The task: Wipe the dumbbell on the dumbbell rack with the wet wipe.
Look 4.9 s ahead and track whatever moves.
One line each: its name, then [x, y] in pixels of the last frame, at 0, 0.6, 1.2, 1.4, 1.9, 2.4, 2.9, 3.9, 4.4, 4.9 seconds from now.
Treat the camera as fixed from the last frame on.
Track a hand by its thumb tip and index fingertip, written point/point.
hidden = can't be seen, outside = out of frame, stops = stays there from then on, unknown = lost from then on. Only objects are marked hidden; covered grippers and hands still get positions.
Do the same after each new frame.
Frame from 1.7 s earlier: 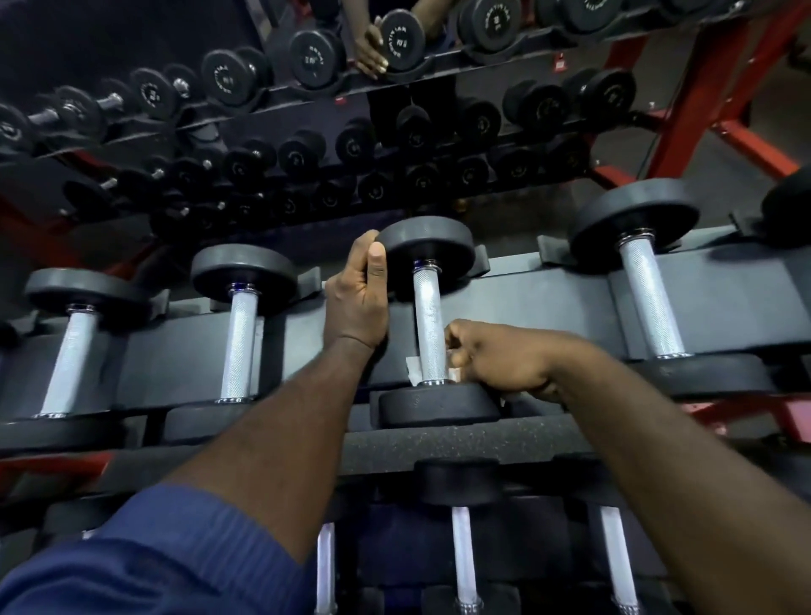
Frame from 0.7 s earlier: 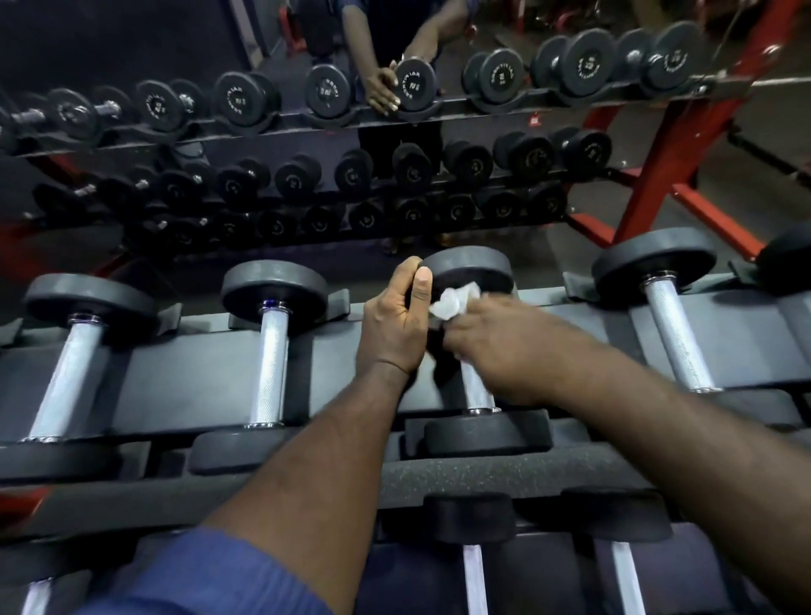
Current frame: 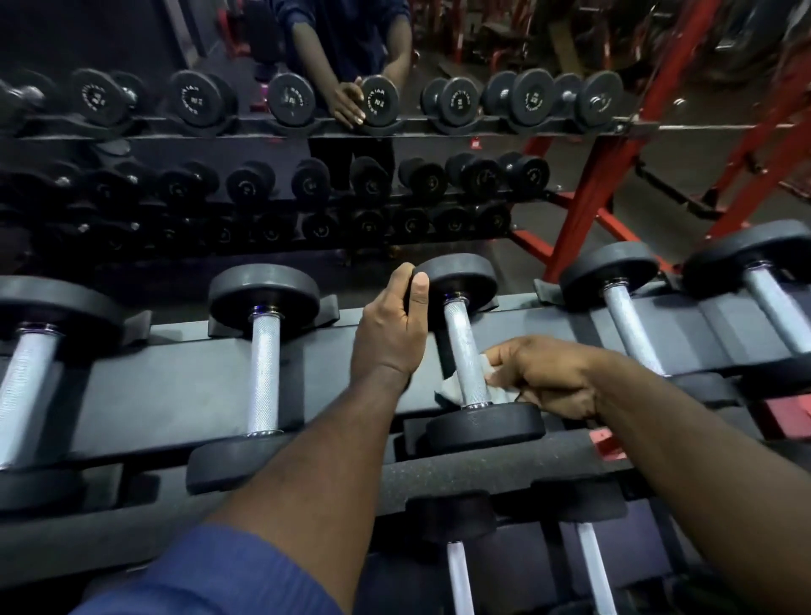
white wet wipe: [474, 384] [500, 340] [591, 344] [655, 360] [789, 448] outside outside [622, 297] [636, 307] [655, 301]
left hand: [418, 276]/[412, 263] [416, 277]/[405, 264] [486, 273]/[506, 300] [530, 270]/[503, 278] [595, 312]/[543, 319] outside/[675, 309] [767, 267]/[705, 289] [598, 268]/[550, 260] [595, 270]/[549, 261] [602, 270]/[550, 260]
right hand: [489, 383]/[464, 382] [498, 310]/[500, 306] [609, 314]/[578, 316] [665, 330]/[631, 330] outside/[708, 384] outside outside [639, 320]/[614, 289] [658, 331]/[630, 286] [654, 311]/[649, 278]

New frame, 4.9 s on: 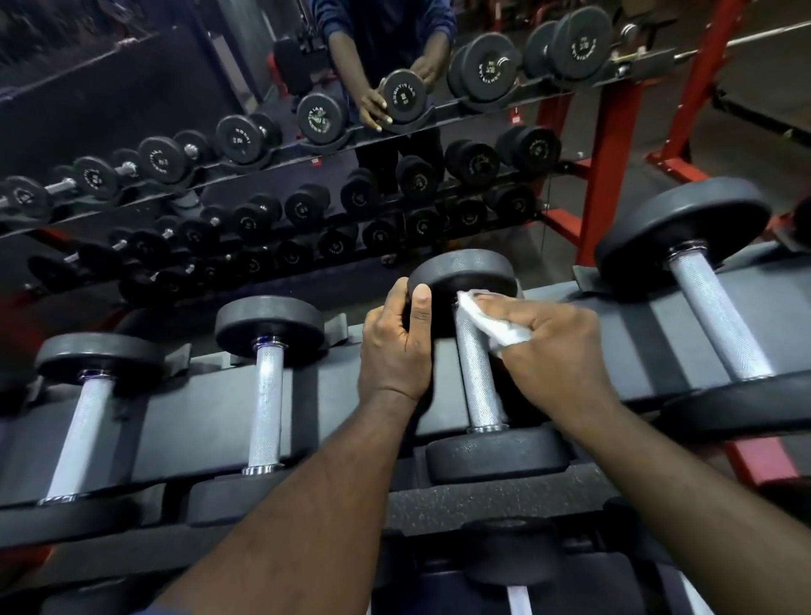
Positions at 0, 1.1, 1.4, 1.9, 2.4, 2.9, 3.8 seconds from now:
white wet wipe: [492, 322] [485, 347] [481, 327] [468, 355] [456, 381] [476, 406] [485, 409]
right hand: [498, 334]/[475, 294] [498, 340]/[474, 325] [483, 342]/[466, 306] [475, 380]/[458, 362] [474, 392]/[467, 381] [469, 426]/[475, 396] [491, 430]/[500, 408]

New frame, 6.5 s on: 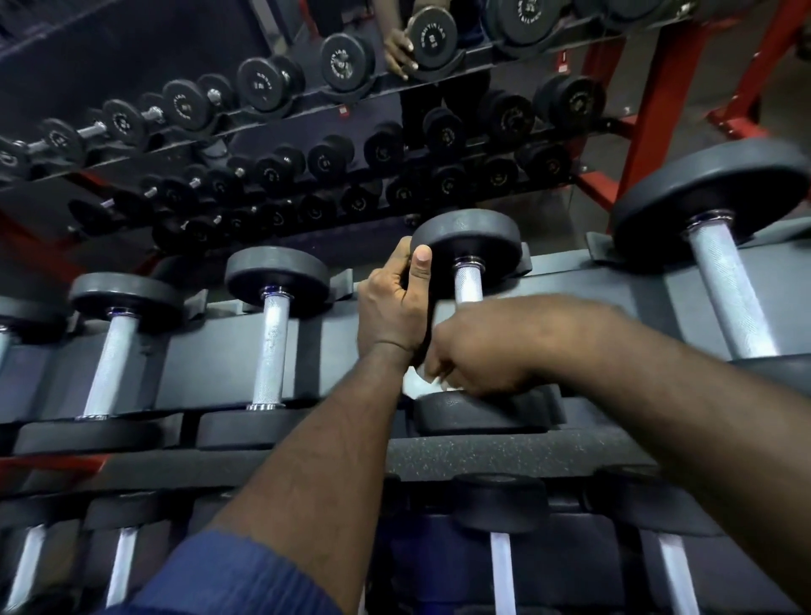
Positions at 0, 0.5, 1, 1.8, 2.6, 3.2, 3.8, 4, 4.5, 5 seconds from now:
white wet wipe: [423, 383] [462, 365] [458, 292] [462, 351] [496, 289] [460, 303] [485, 348] [472, 293] [454, 359] [435, 333]
left hand: [419, 244]/[407, 242] [420, 246]/[406, 236] [419, 245]/[405, 235] [418, 244]/[403, 236] [419, 248]/[403, 236] [416, 248]/[399, 238] [420, 244]/[402, 234] [418, 246]/[403, 234] [417, 245]/[406, 234] [396, 248]/[418, 238]
right hand: [451, 369]/[432, 382] [477, 335]/[449, 348] [460, 299]/[435, 291] [486, 335]/[446, 344] [495, 286]/[471, 282] [484, 290]/[455, 292] [479, 338]/[468, 342] [462, 306]/[448, 311] [453, 365]/[479, 359] [457, 324]/[444, 325]

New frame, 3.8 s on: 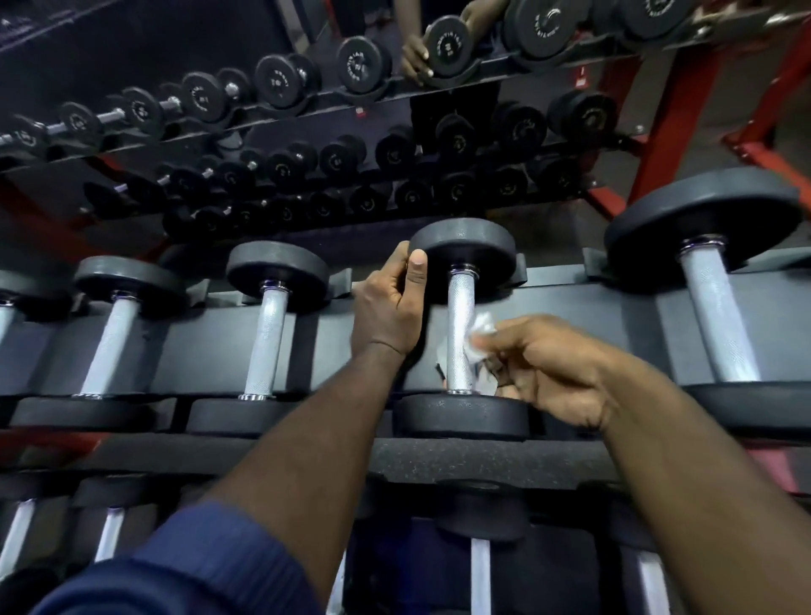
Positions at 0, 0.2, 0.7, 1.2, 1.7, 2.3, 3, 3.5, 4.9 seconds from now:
white wet wipe: [474, 355] [465, 300] [442, 363] [426, 337] [437, 374] [810, 244] [693, 247] [652, 280] [754, 261]
left hand: [417, 250]/[402, 238] [415, 251]/[403, 238] [414, 250]/[406, 238] [394, 252]/[417, 243] [414, 255]/[412, 240] [658, 202]/[609, 189] [640, 214]/[622, 237] [635, 217]/[619, 240] [639, 214]/[619, 244]
right hand: [469, 345]/[458, 349] [454, 312]/[441, 316] [440, 369]/[466, 365] [447, 329]/[436, 330] [462, 372]/[441, 371] outside [720, 241]/[701, 226] [654, 274]/[653, 272] [726, 241]/[759, 252]

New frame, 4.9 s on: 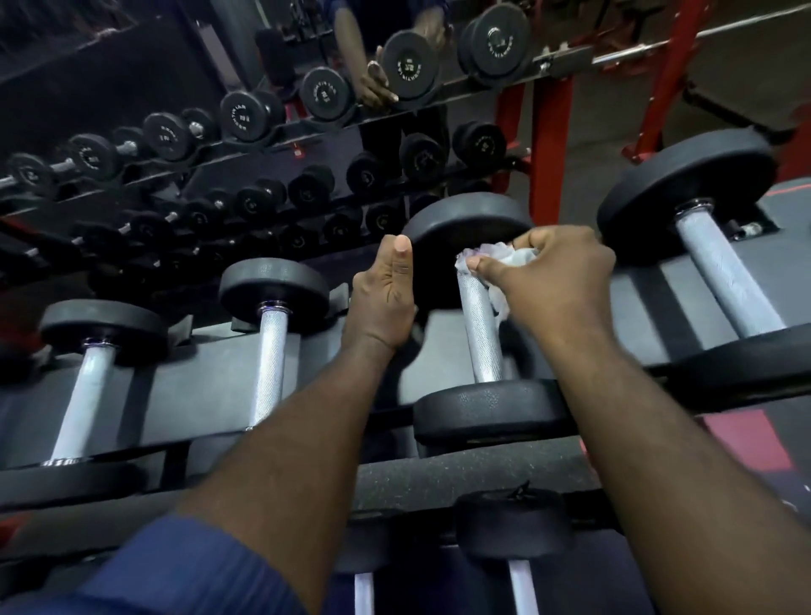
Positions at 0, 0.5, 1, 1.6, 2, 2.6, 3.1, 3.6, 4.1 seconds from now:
white wet wipe: [497, 269] [506, 292] [505, 278] [462, 316] [493, 269] [474, 296] [460, 316] [497, 298] [463, 370]
right hand: [469, 254]/[501, 261] [491, 269]/[504, 280] [498, 267]/[507, 273] [491, 301]/[470, 293] [478, 276]/[488, 263] [429, 289]/[435, 310] [492, 303]/[467, 300] [492, 312]/[485, 285] [492, 381]/[478, 374]

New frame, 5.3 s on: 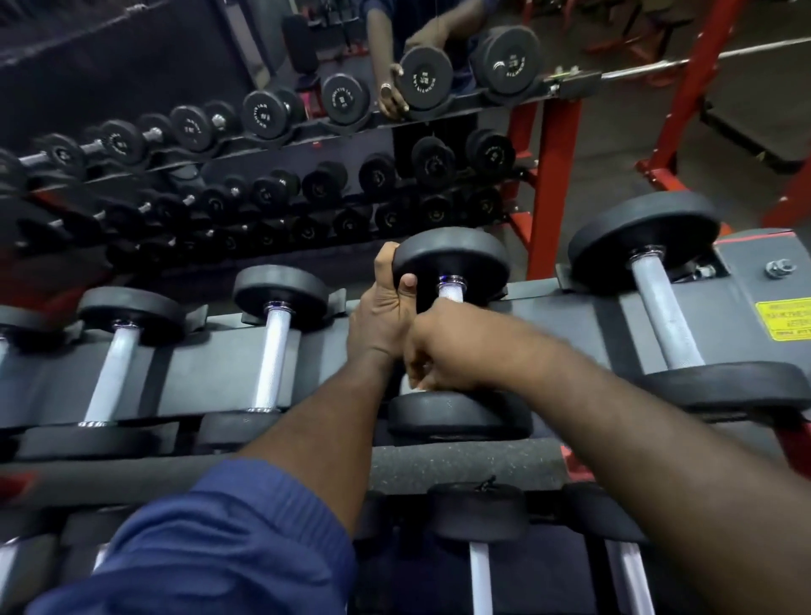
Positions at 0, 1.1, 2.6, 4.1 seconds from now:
white wet wipe: [409, 384] [438, 367] [468, 377] hidden
right hand: [422, 384]/[414, 386] [444, 370]/[434, 347] [471, 393]/[467, 393] [436, 355]/[426, 366]

